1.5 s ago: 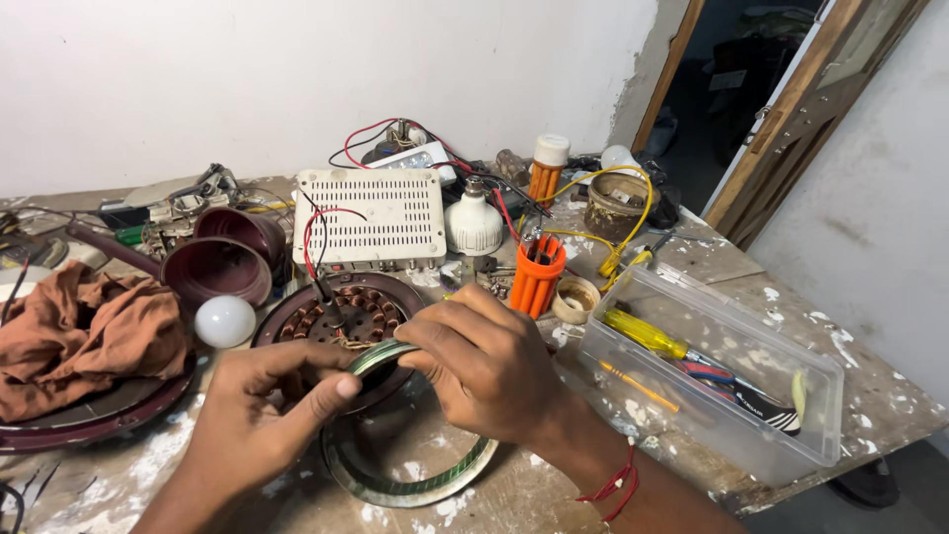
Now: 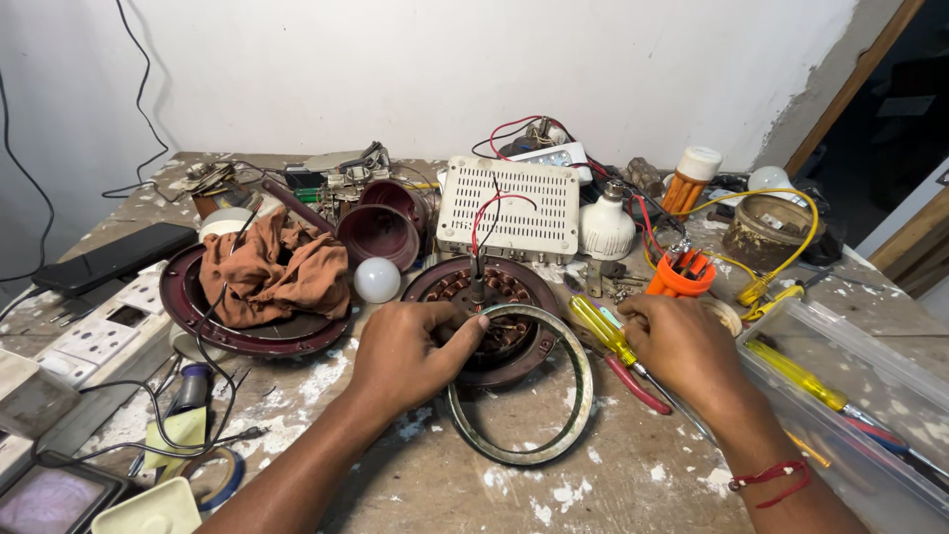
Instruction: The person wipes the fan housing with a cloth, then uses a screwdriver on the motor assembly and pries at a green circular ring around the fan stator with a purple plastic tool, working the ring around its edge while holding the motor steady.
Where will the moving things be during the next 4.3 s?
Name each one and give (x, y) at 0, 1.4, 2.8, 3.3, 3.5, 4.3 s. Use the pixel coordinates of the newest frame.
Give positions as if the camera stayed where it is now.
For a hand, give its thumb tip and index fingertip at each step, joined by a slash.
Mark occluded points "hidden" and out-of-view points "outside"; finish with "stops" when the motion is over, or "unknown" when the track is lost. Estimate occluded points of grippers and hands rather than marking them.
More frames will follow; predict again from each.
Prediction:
green metal rotor ring: (520, 386) (503, 370) (506, 374) (490, 373) (483, 369) (486, 343)
purple toothbrush: hidden (625, 376) (627, 334) (597, 334) (564, 321) (531, 281)
left hand: (480, 324)/(466, 328) (471, 316)/(479, 354) (482, 343)/(454, 349) (473, 337)/(446, 339) (465, 321)/(446, 323) (468, 315)/(454, 304)
right hand: (629, 325)/(626, 310) (597, 376)/(599, 311) (567, 334)/(565, 310) (573, 341)/(555, 330) (583, 303)/(545, 307) (535, 294)/(538, 273)

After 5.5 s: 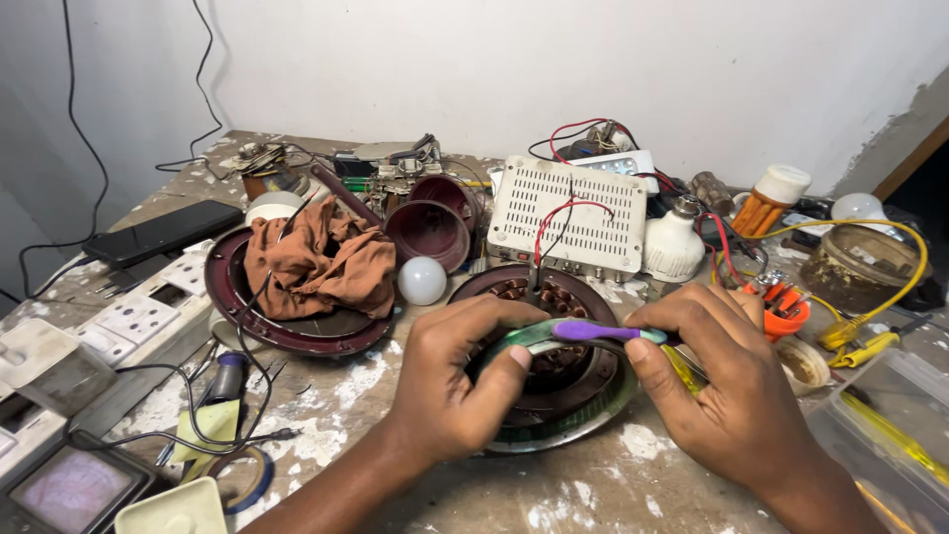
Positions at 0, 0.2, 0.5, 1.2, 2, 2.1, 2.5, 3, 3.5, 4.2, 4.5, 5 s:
green metal rotor ring: (555, 386) (550, 389) (552, 389) (557, 401) (559, 398) (560, 399) (556, 392) (559, 390) (556, 386) (570, 395) (571, 403) (582, 458)
purple toothbrush: (635, 335) (627, 344) (665, 327) (631, 352) (644, 347) (671, 332) (631, 338) (683, 331) (693, 339) (667, 365) (693, 368) (702, 394)
left hand: (517, 355)/(532, 320) (518, 363)/(539, 326) (507, 355)/(533, 325) (517, 360)/(564, 346) (520, 357)/(565, 344) (517, 356)/(561, 341) (503, 335)/(550, 334) (498, 326)/(515, 344) (489, 317)/(506, 338) (552, 355)/(537, 305) (563, 379)/(533, 321) (556, 350)/(538, 317)
right hand: (633, 349)/(641, 327) (628, 359)/(631, 338) (665, 340)/(668, 327) (641, 368)/(640, 336) (653, 362)/(658, 340) (676, 340)/(685, 325) (633, 349)/(642, 333) (680, 347)/(689, 329) (696, 350)/(705, 335) (667, 380)/(645, 352) (642, 404)/(638, 391) (626, 403)/(615, 423)

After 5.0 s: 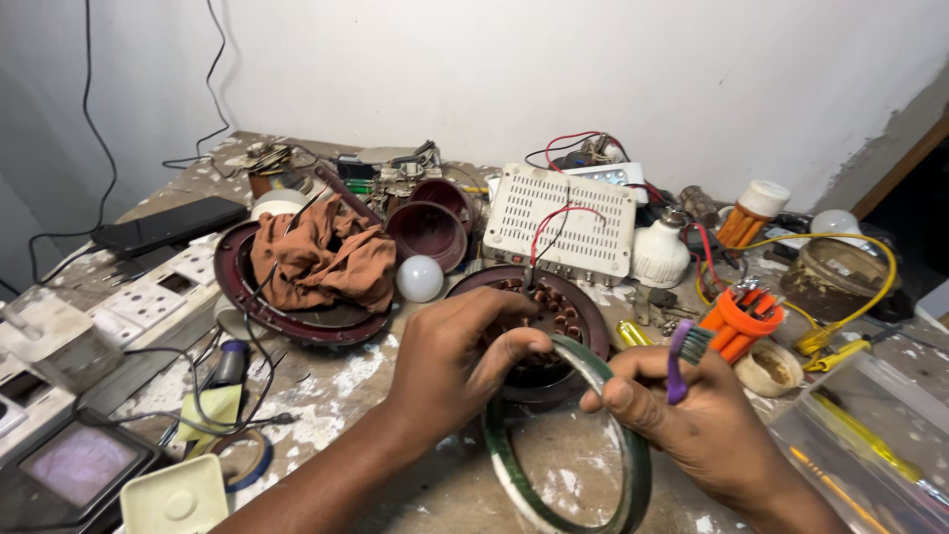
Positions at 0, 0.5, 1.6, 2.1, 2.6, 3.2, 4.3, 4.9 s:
green metal rotor ring: (566, 438) (596, 435) (581, 467) (577, 478) (567, 475) (553, 470) (534, 477) (546, 462)
purple toothbrush: (676, 383) (699, 378) (651, 389) (619, 379) (639, 364) (641, 376) (586, 395) (609, 385)
left hand: (545, 338)/(530, 308) (546, 359)/(534, 322) (590, 472)/(568, 379) (543, 395)/(565, 378) (527, 380)/(581, 366) (518, 377)/(571, 368) (482, 373)/(534, 372) (492, 371)/(538, 366)
right hand: (608, 389)/(598, 411) (633, 370)/(604, 408) (589, 387)/(606, 403) (625, 377)/(614, 369) (641, 366)/(645, 346) (686, 380)/(630, 350) (604, 403)/(592, 388) (602, 401)/(609, 383)

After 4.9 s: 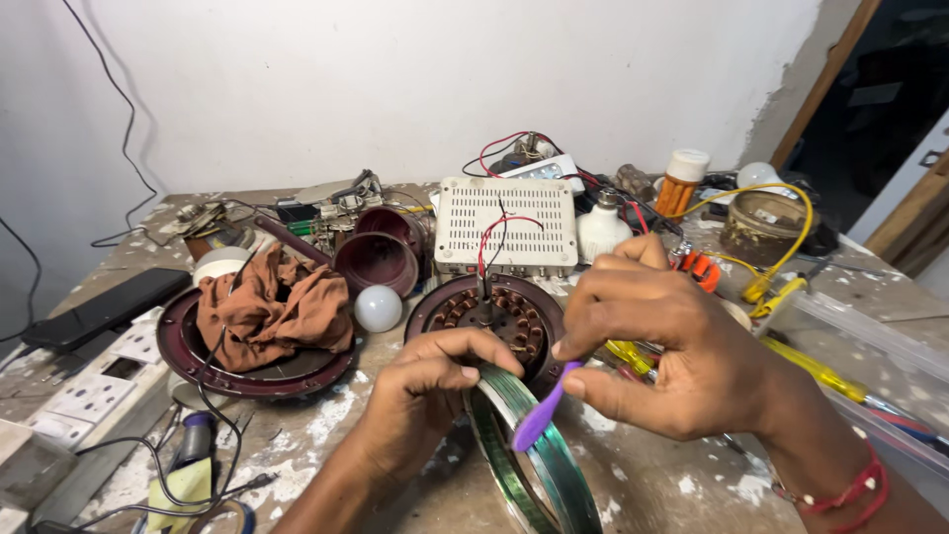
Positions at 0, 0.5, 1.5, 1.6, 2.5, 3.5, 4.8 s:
green metal rotor ring: (531, 457) (531, 451) (491, 463) (489, 465) (499, 448) (498, 449) (511, 418)
purple toothbrush: (569, 371) (580, 366) (550, 398) (548, 401) (563, 371) (550, 355) (602, 325)
left hand: (463, 380)/(508, 366) (465, 378)/(508, 368) (451, 400)/(495, 403) (448, 400)/(492, 402) (498, 367)/(515, 380) (474, 370)/(512, 385) (484, 399)/(520, 366)
right hand: (565, 387)/(569, 369) (582, 379)/(587, 357) (549, 419)/(554, 387) (549, 424)/(554, 392) (565, 380)/(570, 362) (551, 360)/(564, 348) (592, 340)/(602, 319)

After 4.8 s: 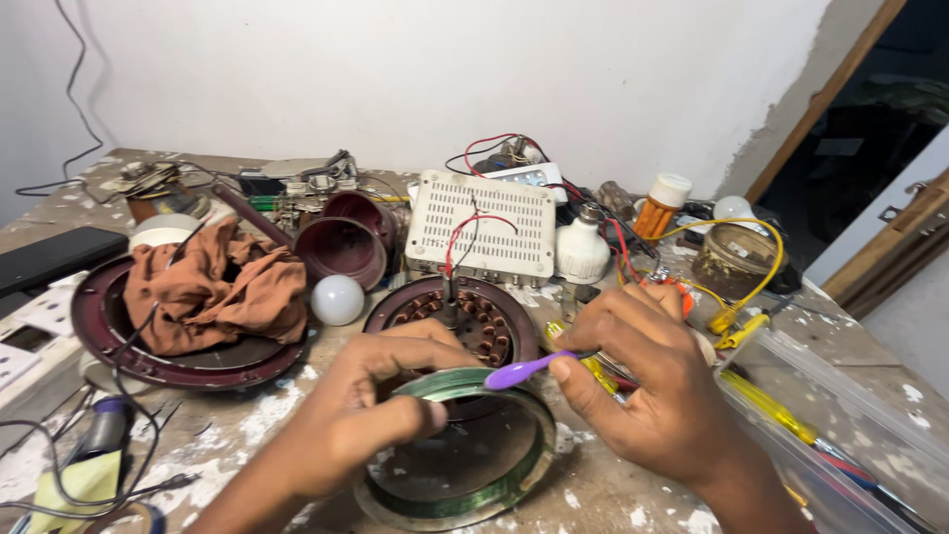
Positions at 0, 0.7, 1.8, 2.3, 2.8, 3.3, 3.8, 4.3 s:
green metal rotor ring: (455, 448) (461, 439) (458, 435) (462, 442) (484, 467) (482, 464) (476, 445) (481, 444)
purple toothbrush: (564, 356) (530, 369) (560, 356) (593, 377) (601, 385) (594, 372) (553, 397) (582, 396)
left hand: (427, 426)/(473, 389) (441, 422)/(481, 385) (426, 399)/(473, 368) (461, 383)/(480, 375) (480, 451)/(505, 415) (460, 419)/(483, 384) (454, 390)/(467, 356) (445, 379)/(461, 352)
right hand: (552, 370)/(565, 349) (527, 383)/(536, 358) (551, 372)/(561, 360) (576, 379)/(588, 394) (583, 389)/(601, 406) (582, 385)/(586, 378) (540, 408)/(554, 396) (562, 410)/(581, 400)

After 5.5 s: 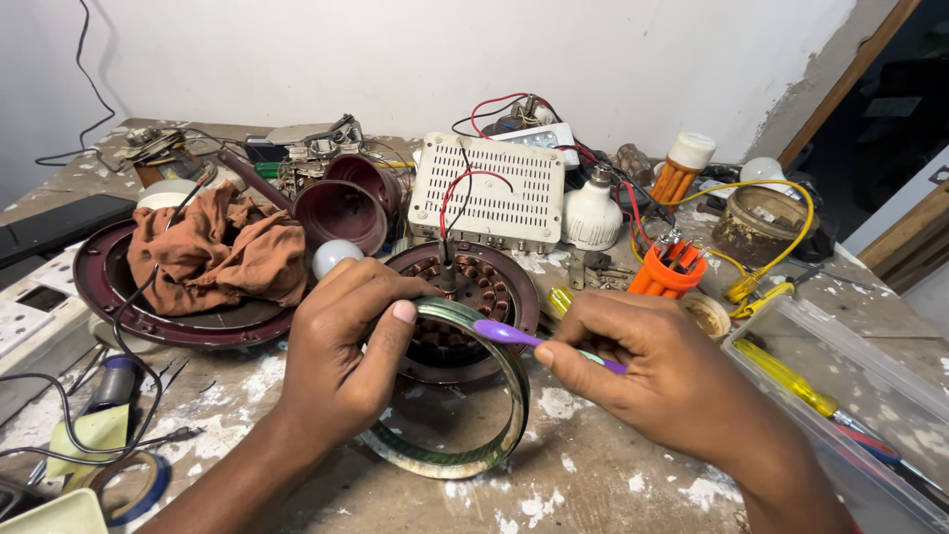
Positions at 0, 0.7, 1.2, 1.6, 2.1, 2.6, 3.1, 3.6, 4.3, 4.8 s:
green metal rotor ring: (440, 389) (443, 390) (439, 387) (441, 387) (440, 385) (433, 381) (430, 376) (427, 373) (428, 373) (426, 380)
purple toothbrush: (564, 350) (554, 358) (570, 389) (596, 421) (563, 373) (556, 376) (565, 379) (567, 389) (528, 340) (516, 335)
left hand: (406, 310)/(424, 293) (406, 315)/(422, 293) (397, 307)/(416, 288) (399, 310)/(420, 291) (405, 307)/(423, 287) (400, 301)/(421, 283) (398, 290)/(411, 281) (391, 286)/(408, 276) stops
right hand: (543, 360)/(566, 356) (544, 371)/(561, 368) (553, 398)/(570, 400) (557, 405)/(583, 408) (552, 383)/(577, 389) (538, 374)/(560, 378) (542, 375)/(566, 375) (536, 375)/(560, 369) (518, 350)/(531, 351) (543, 356)/(524, 336)

